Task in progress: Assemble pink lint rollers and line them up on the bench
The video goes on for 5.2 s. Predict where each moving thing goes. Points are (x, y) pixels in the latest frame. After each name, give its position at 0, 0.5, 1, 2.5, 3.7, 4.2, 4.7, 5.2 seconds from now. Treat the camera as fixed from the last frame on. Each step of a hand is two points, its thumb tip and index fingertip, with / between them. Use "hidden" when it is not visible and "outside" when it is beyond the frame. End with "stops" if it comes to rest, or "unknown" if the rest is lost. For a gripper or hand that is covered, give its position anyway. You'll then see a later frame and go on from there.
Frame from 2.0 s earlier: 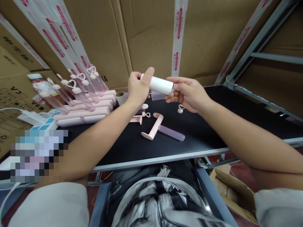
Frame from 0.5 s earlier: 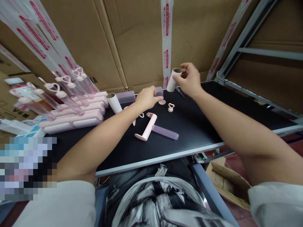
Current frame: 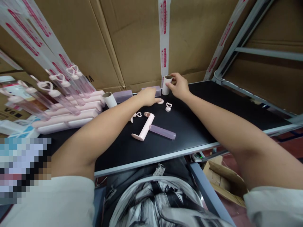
white lint roll: (110, 100) (110, 100) (110, 100) (110, 100) (110, 100) (110, 100) (110, 100) (108, 107)
pink roller frame: (145, 127) (149, 122) (138, 101) (160, 101) (157, 104) (156, 106) (155, 107) (151, 113)
translucent purple handle: (163, 132) (163, 132) (149, 109) (168, 105) (153, 107) (153, 121) stops
left hand: (161, 100)/(154, 96) (154, 124)/(143, 131) (144, 104)/(134, 101) (153, 101)/(154, 102) (156, 97)/(153, 99) (151, 98)/(152, 99) (154, 134)/(159, 133) (108, 98)/(113, 96)
right hand: (166, 85)/(169, 76) (165, 87)/(169, 74) (152, 116)/(148, 111) (169, 114)/(171, 111) (164, 106)/(166, 101) (165, 110)/(164, 100) (164, 106)/(166, 97) (166, 87)/(170, 89)

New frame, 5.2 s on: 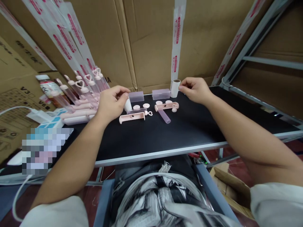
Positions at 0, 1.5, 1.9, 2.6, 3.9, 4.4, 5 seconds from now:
white lint roll: (127, 103) (124, 98) stops
pink roller frame: (132, 117) (132, 117) (132, 117) (132, 117) (132, 117) (136, 117) (138, 115)
translucent purple handle: (136, 111) (140, 111) (140, 110) (142, 111) (143, 109) (136, 125) (137, 130)
pink heart-loop cap: (148, 113) hidden hidden (155, 105) (152, 107) (150, 124) (152, 127)
left hand: (127, 96)/(130, 94) (136, 108)/(138, 108) (136, 112)/(138, 109) (140, 109)/(143, 108) (146, 112)/(145, 114) (140, 114)/(140, 117) (134, 117)/(134, 117)
right hand: (177, 89)/(181, 91) (150, 115)/(147, 113) (149, 115)/(150, 115) (152, 108)/(153, 106) (153, 110)/(152, 112) (149, 128)/(152, 128) (146, 131)/(148, 125)

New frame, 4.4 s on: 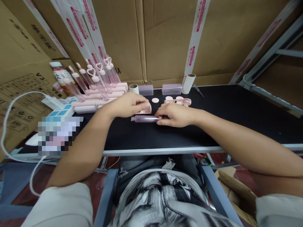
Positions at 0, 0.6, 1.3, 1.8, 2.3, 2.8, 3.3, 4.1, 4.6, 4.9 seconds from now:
white lint roll: (134, 89) (134, 89) (137, 94) (139, 80) (169, 72) (164, 82) (160, 88) (167, 80) (177, 78) (182, 75)
round pink end cap: hidden (146, 101) (146, 101) (146, 101) (146, 101) (147, 89) (148, 86) (165, 70) (188, 69) (202, 68)
round pink end cap: (155, 100) (155, 100) (155, 100) (155, 100) (155, 100) (155, 100) (155, 100) (155, 100) (157, 92) (159, 84)
left hand: (149, 107)/(149, 110) (142, 110)/(141, 110) (134, 88)/(134, 82) (139, 81)/(129, 67) (154, 80)/(150, 85) (150, 96)/(147, 93) (149, 91)/(147, 84) (155, 82)/(156, 83) (163, 92)/(159, 94) (162, 81)/(161, 82)
right hand: (157, 123)/(160, 123) (154, 125)/(156, 120) (164, 97)/(159, 101) (161, 97)/(158, 85) (168, 85)/(170, 76) (169, 91)/(166, 83) (166, 96)/(162, 88) (165, 94)/(167, 80) (165, 88)/(171, 75) (171, 88)/(169, 72)

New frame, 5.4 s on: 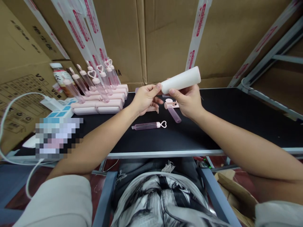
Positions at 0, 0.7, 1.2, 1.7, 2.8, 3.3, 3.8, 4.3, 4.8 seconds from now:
white lint roll: (180, 81) (177, 82) (175, 85) (186, 76) (185, 74) (186, 74) (175, 81) (165, 94) (165, 95)
pink roller frame: (151, 109) (148, 107) (145, 96) (139, 111) hidden hidden (142, 107) stops
round pink end cap: (161, 88) (160, 90) (159, 92) (159, 92) (163, 90) (165, 88) (167, 84) (172, 76) (173, 78)
left hand: (164, 81)/(161, 92) (151, 107)/(148, 108) (147, 92)/(148, 87) (149, 105)/(146, 104) (160, 95)/(161, 91) unknown
right hand: (170, 91)/(171, 82) (168, 88)/(172, 79) (170, 86)/(179, 73) (178, 78)/(188, 62) (178, 75)/(193, 55) (176, 76)/(190, 56) (169, 86)/(175, 66) (164, 100)/(165, 74) (163, 102)/(163, 80)

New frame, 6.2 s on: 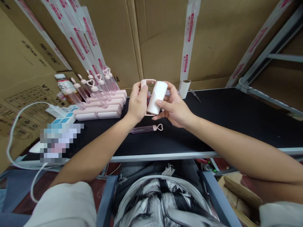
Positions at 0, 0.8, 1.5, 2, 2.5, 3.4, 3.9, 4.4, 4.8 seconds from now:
white lint roll: (158, 98) (153, 106) (151, 107) (138, 99) (120, 92) (131, 98) (144, 67) (142, 74) (137, 89)
pink roller frame: (144, 95) (145, 104) (142, 107) (145, 101) (129, 92) (137, 101) (153, 73) (151, 78) (146, 90)
translucent purple handle: (142, 129) (142, 129) (142, 129) (142, 129) (142, 115) (151, 105) (164, 84) (163, 86) (160, 95)
translucent purple roller cover: (151, 96) (151, 96) (151, 96) (151, 96) (151, 96) hidden hidden (137, 87) (133, 88)
left hand: (144, 82)/(149, 83) (154, 90)/(153, 87) (147, 96)/(151, 84) (151, 93)/(157, 92) (131, 77)/(133, 83) (146, 95)/(141, 90) unknown
right hand: (155, 101)/(160, 83) (148, 117)/(151, 88) (146, 123)/(149, 86) (151, 101)/(151, 106) (151, 120)/(150, 117) (158, 111)/(148, 102) (165, 93)/(163, 84) (167, 95)/(163, 87) (164, 100)/(159, 93)

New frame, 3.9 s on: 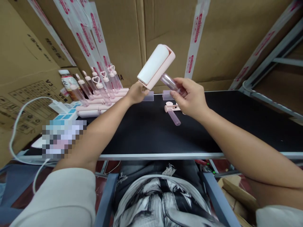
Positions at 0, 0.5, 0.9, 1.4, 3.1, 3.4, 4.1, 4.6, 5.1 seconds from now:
white lint roll: (153, 64) (151, 71) (143, 87) (144, 88) hidden hidden (135, 97) stops
pink roller frame: (161, 71) (160, 75) (152, 89) (152, 90) hidden hidden (132, 95) stops
translucent purple handle: (174, 118) (174, 118) (174, 118) (174, 118) (174, 118) (174, 118) (174, 121) (167, 109) (166, 111)
translucent purple handle: (170, 83) (169, 85) (165, 94) (164, 95) hidden (130, 82) stops
pink heart-loop cap: (185, 111) (185, 111) (185, 111) (185, 111) (185, 111) (185, 111) (185, 110) (182, 104) (177, 108)
translucent purple roller cover: hidden (142, 85) (138, 86) (139, 87) hidden hidden (136, 99) stops
right hand: (171, 93)/(168, 83) (172, 95)/(168, 86) (169, 99)/(164, 93) (168, 100)/(164, 93) unknown

